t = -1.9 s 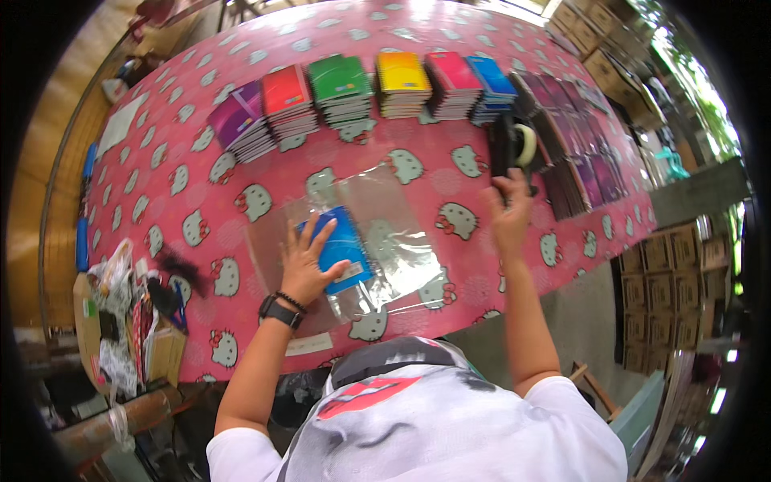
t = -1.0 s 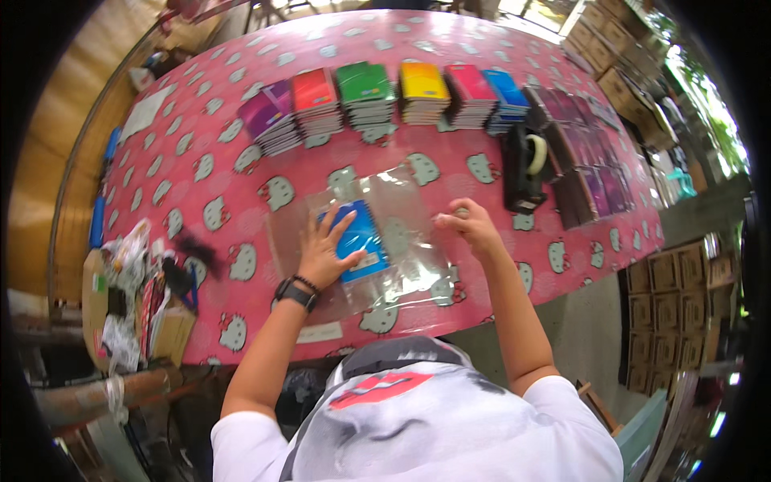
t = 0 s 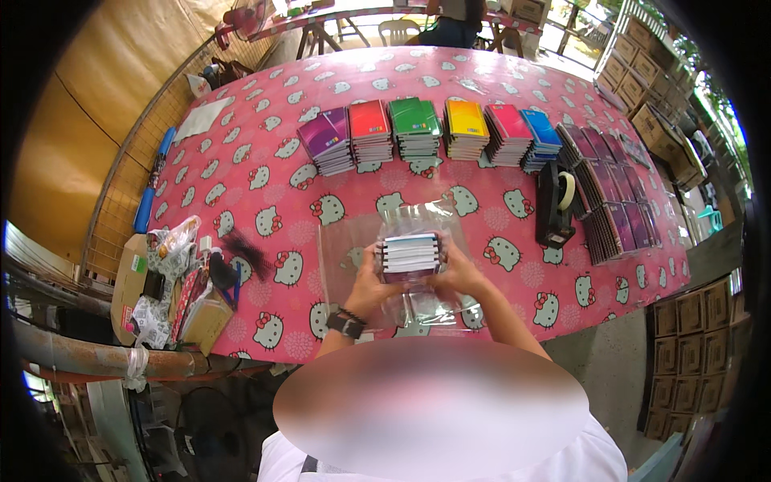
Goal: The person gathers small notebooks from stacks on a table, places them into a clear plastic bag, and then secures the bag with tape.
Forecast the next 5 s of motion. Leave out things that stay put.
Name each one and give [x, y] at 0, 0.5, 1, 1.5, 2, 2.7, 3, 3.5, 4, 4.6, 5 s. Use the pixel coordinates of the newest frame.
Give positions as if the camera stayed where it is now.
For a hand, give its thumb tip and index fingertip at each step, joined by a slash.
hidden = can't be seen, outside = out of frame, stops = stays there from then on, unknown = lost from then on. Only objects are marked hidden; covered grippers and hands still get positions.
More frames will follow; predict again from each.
plastic-wrapped notebook bundle: [410, 257] [418, 262] [419, 274] [417, 270] [420, 270] [410, 269] [417, 263] [415, 262] [417, 264] stops
left hand: [410, 287]/[390, 247] [388, 254]/[394, 241] [398, 256]/[401, 250] [392, 307]/[396, 273] [413, 298]/[418, 268] [393, 307]/[418, 271] [395, 307]/[418, 272] [393, 302]/[416, 268] [399, 309]/[422, 272] [409, 288]/[414, 265] [421, 279]/[405, 239]
right hand: [424, 282]/[427, 237] [447, 250]/[440, 241] [437, 254]/[437, 253] [460, 297]/[435, 273] [449, 306]/[420, 277] [444, 304]/[411, 281] [476, 218]/[465, 211] [561, 215]/[564, 220] [443, 242]/[449, 254] [421, 288]/[427, 278] [417, 252]/[417, 246]

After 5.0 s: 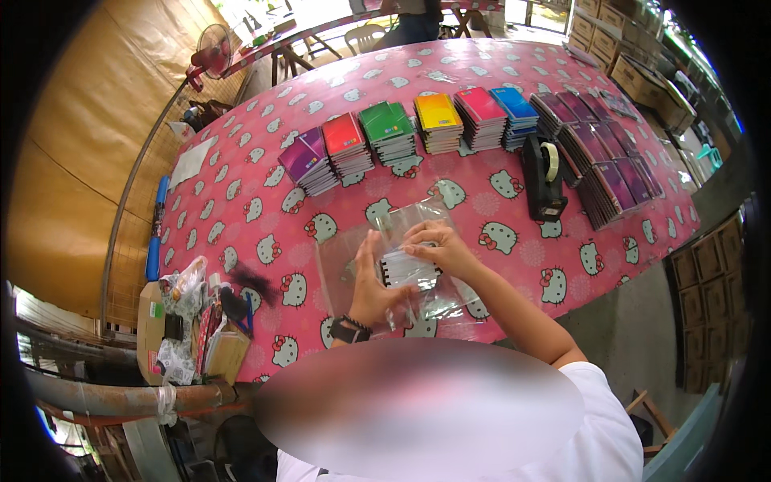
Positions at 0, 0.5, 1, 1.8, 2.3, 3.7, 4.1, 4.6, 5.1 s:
plastic-wrapped notebook bundle: [410, 270] [408, 270] [410, 273] [410, 264] [411, 264] [425, 256] [420, 255] [416, 254] [413, 257]
left hand: [415, 279]/[392, 243] [407, 277]/[398, 257] [427, 297]/[411, 264] [437, 297]/[424, 259] [439, 300]/[423, 256] [421, 280]/[382, 221] [403, 229]/[389, 197] [393, 214]/[396, 181] [328, 236]/[322, 224]
right hand: [407, 254]/[407, 247] [419, 290]/[416, 264] [402, 254]/[404, 245] [551, 223]/[548, 224] [411, 259]/[416, 237] [450, 256]/[442, 217] [436, 239]/[436, 215] [427, 244]/[431, 224] [456, 248]/[448, 231]

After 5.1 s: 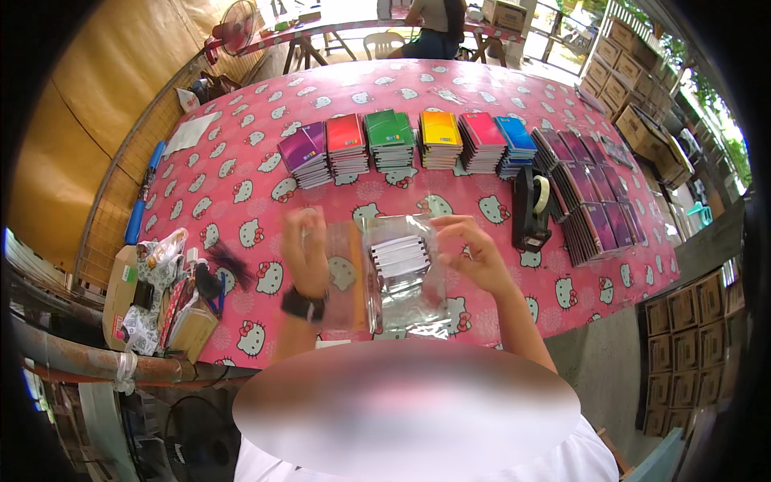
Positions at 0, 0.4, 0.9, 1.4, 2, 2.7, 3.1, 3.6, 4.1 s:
left hand: [322, 226]/[318, 213] [384, 302]/[382, 259] [388, 298]/[410, 260] [394, 302]/[411, 265] [395, 304]/[410, 265] [384, 289]/[388, 252] [413, 278]/[416, 267] [400, 243]/[398, 236] [399, 240]/[394, 232]
right hand: [443, 260]/[438, 242] [445, 279]/[421, 261] [434, 284]/[405, 267] [550, 223]/[554, 223] [517, 247]/[517, 254] [446, 247]/[452, 230] [438, 229]/[435, 223] [411, 220]/[406, 210] [417, 257]/[413, 237]

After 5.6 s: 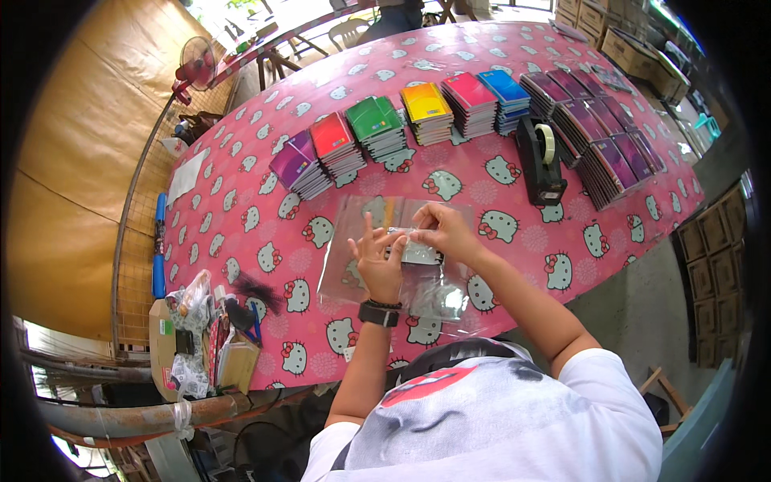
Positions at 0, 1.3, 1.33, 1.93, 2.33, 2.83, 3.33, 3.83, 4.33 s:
plastic-wrapped notebook bundle: [416, 249] [416, 253] [416, 252] [420, 255] [427, 256] [552, 133] [600, 76] [585, 72] [585, 72]
clear plastic sheet: hidden hidden hidden hidden hidden hidden [419, 255] [404, 250] [389, 271]
left hand: [400, 239]/[378, 218] [435, 283]/[425, 247] [435, 283]/[426, 247] [441, 278]/[432, 232] [427, 278]/[417, 224] [507, 161]/[471, 126] [424, 291]/[415, 269] [425, 267]/[404, 245] [414, 285]/[395, 259]
right hand: [412, 235]/[417, 225] [485, 208]/[487, 214] [474, 208]/[478, 214] [416, 235]/[423, 219] [427, 237]/[431, 230] [548, 180]/[568, 132] [591, 92]/[601, 74] [473, 237]/[463, 221] [352, 199]/[342, 189]

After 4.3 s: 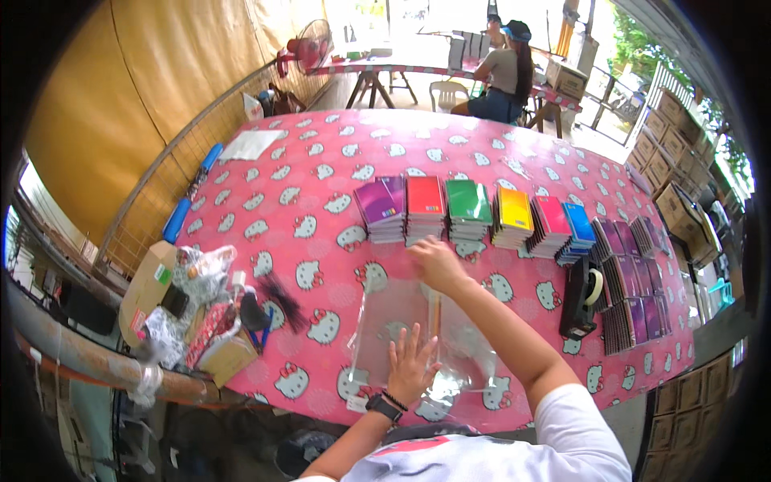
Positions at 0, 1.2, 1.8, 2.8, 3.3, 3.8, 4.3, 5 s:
purple spiral notebooks: [381, 200] [411, 340] [417, 355] [406, 319] [404, 319] [408, 316] [398, 318] hidden
red spiral notebooks: [424, 194] [424, 194] [421, 199] [424, 350] [419, 352] [423, 352] [437, 363] [440, 375]
green spiral notebook: [467, 200] [467, 200] [467, 200] [467, 200] [467, 200] [472, 200] [415, 351] [414, 358]
yellow spiral notebook: [514, 208] [514, 208] [514, 208] [514, 208] [514, 208] [514, 208] [514, 208] [440, 325]
left hand: [439, 365]/[433, 336] [403, 331]/[398, 323] [415, 343]/[404, 337] [394, 325]/[403, 330] [412, 339]/[406, 329] [411, 338]/[406, 328] stops
right hand: [418, 264]/[413, 251] [408, 248]/[416, 234] [430, 219]/[429, 214] [430, 324]/[428, 320] [439, 299]/[445, 289] [467, 218]/[467, 213] [425, 303]/[421, 294] [457, 333]/[470, 323]

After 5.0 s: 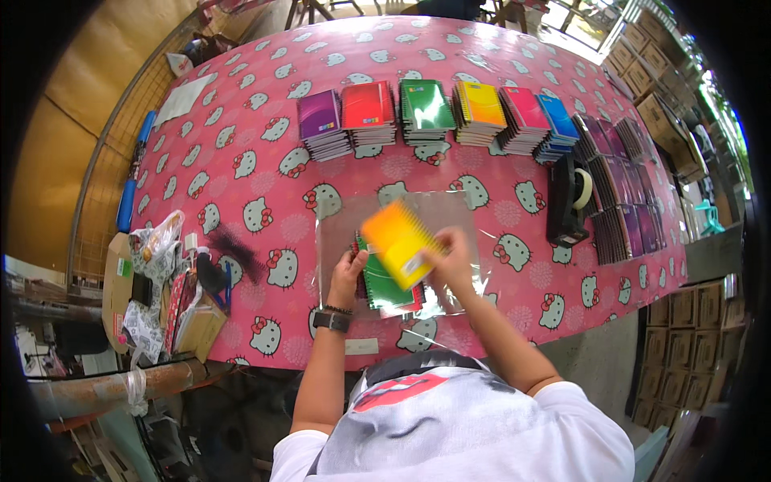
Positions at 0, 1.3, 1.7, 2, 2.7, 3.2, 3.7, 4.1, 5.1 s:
green spiral notebook: [383, 283] [367, 298] [365, 298] [364, 300] hidden hidden hidden hidden hidden
yellow spiral notebook: [402, 243] [412, 261] [409, 263] [410, 272] hidden hidden hidden hidden hidden
pink spiral notebook: [525, 108] [386, 266] [388, 268] [383, 266] hidden hidden hidden hidden hidden
blue spiral notebook: [558, 117] [558, 117] [548, 110] [540, 120] [408, 289] [402, 280] [400, 278] [394, 246] [391, 247]
left hand: [369, 260]/[365, 250] [373, 269]/[357, 251] [373, 271]/[357, 252] [371, 268]/[356, 252] [401, 294]/[377, 240] [400, 285]/[376, 238] [399, 277]/[376, 246] [393, 238]/[385, 237] [367, 233]/[361, 236]
right hand: [424, 249]/[437, 235] [472, 188]/[474, 185] [544, 126]/[553, 117] [556, 136]/[550, 123] [415, 292]/[429, 232] [404, 283]/[410, 231] [401, 283]/[405, 239] [458, 216]/[460, 207] [450, 202]/[452, 202]

